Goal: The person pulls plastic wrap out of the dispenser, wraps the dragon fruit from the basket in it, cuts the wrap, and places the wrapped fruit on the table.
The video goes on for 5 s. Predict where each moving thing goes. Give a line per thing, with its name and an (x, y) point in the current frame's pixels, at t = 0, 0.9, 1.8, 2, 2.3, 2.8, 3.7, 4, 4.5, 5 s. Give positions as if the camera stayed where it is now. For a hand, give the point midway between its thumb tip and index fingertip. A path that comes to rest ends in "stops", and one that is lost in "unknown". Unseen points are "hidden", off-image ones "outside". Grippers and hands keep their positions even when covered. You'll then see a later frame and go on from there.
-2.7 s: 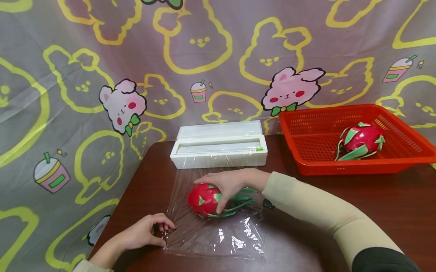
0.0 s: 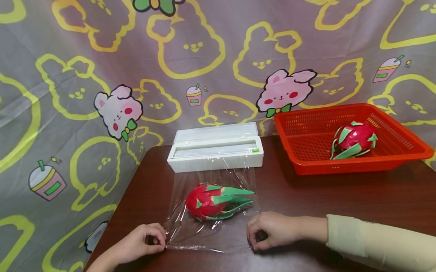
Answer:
clear plastic wrap sheet: (211, 214) (209, 199) (213, 194) stops
left hand: (164, 250) (171, 207) (195, 189) (196, 189) (196, 192) (196, 197) stops
right hand: (254, 249) (237, 205) (221, 189) (221, 190) (220, 188) (222, 197) (223, 188) (221, 188) (221, 190) (221, 199)

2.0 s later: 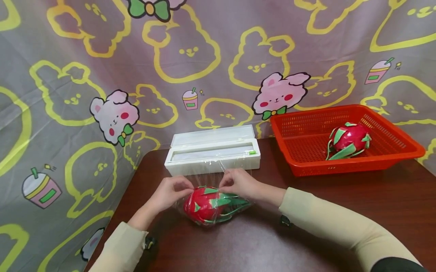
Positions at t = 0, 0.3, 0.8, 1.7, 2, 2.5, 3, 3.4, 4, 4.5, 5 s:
red dragon fruit: (209, 206) (209, 206) (210, 204) (211, 205) (210, 204) (211, 205) (210, 205) (210, 205) (209, 203) (212, 196) (213, 192)
left hand: (193, 192) (193, 195) (193, 201) (194, 201) (194, 203) (195, 204) (195, 203) (195, 201) (195, 197) (197, 192) (202, 186)
right hand: (218, 193) (218, 191) (220, 200) (221, 190) (219, 191) (219, 192) (219, 202) (218, 200) (218, 197) (218, 187) (221, 183)

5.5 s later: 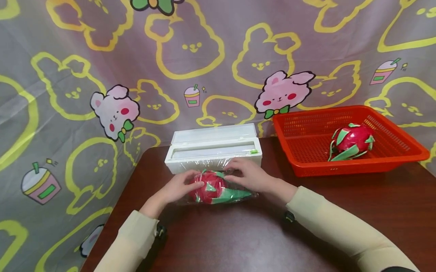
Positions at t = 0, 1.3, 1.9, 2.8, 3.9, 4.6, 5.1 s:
red dragon fruit: (213, 187) (213, 185) (213, 183) (215, 178) stops
clear plastic wrap sheet: (215, 185) (213, 183) (214, 181) (216, 176) stops

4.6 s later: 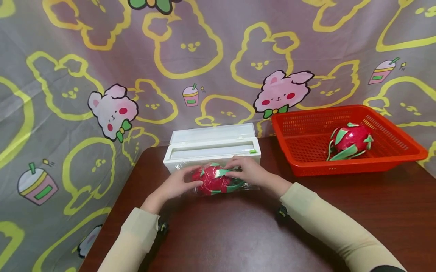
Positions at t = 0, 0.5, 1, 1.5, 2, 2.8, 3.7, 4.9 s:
left hand: (202, 175) (205, 177) (205, 177) (205, 179) (194, 185) (192, 175) stops
right hand: (223, 174) (225, 176) (229, 167) (248, 145) (246, 164) (248, 188) (248, 183) (245, 181)

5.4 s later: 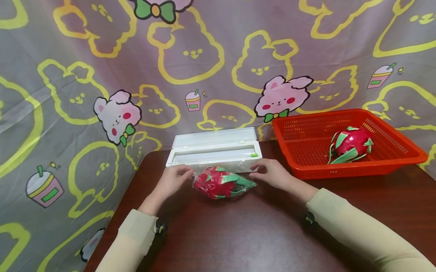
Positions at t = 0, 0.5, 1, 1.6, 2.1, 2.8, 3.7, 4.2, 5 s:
left hand: (194, 172) (202, 154) (218, 147) (239, 150) (247, 153) (252, 153) (253, 156) (252, 156) (248, 156)
right hand: (250, 173) (250, 154) (252, 153) (254, 154) stops

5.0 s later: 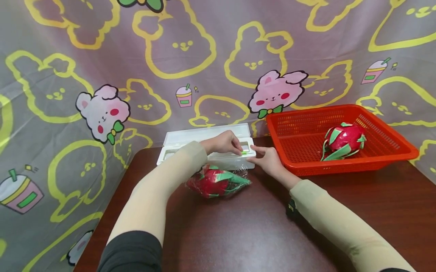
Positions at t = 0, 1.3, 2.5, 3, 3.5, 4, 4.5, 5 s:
green slide cutter tab: (245, 153) (243, 153) (230, 154) (214, 155) (207, 156) (199, 156) (185, 158) (179, 160)
left hand: (242, 154) (242, 154) (228, 156) (212, 158) (205, 158) (197, 159) (182, 161) (177, 161)

